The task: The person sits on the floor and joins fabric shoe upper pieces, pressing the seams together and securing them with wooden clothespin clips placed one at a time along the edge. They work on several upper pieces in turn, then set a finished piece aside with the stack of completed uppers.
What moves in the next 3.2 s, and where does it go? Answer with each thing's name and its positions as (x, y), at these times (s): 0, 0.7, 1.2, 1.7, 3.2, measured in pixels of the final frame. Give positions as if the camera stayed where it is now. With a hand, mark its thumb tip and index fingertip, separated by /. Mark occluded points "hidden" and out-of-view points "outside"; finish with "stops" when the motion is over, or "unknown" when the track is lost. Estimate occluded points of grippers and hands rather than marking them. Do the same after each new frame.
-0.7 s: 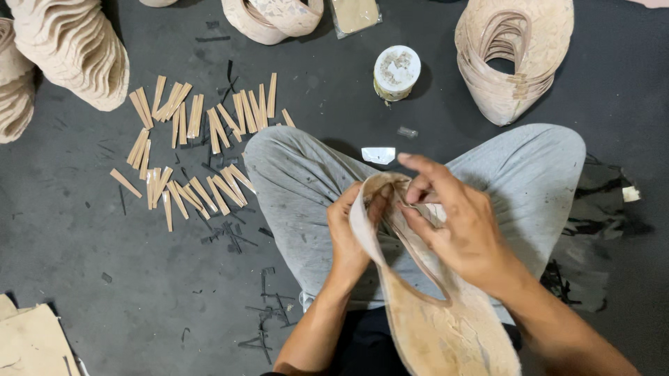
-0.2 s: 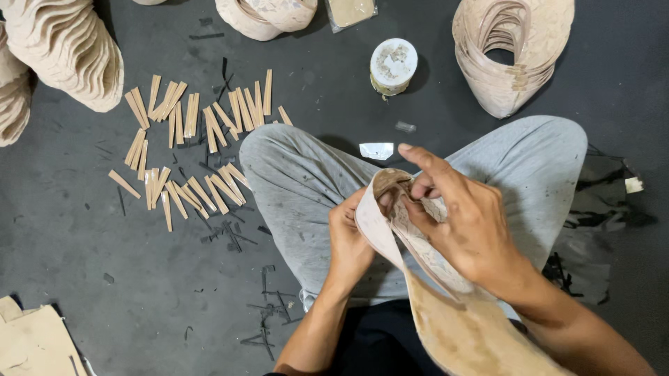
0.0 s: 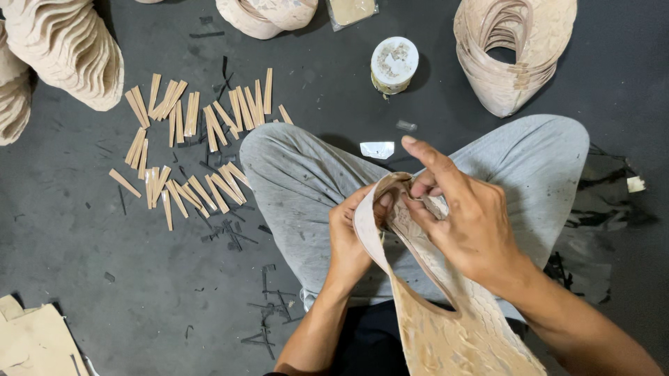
beige fabric shoe upper: (444, 298) (424, 264) (423, 216) (422, 165) (631, 53)
left hand: (388, 199)/(393, 188) (398, 202)/(397, 187) (374, 178)/(389, 168) (410, 188)/(415, 174) (312, 154)/(310, 141)
right hand: (409, 203)/(410, 139) (413, 186)/(428, 104) (447, 177)/(471, 147) (450, 185)/(495, 94) (628, 90)/(653, 65)

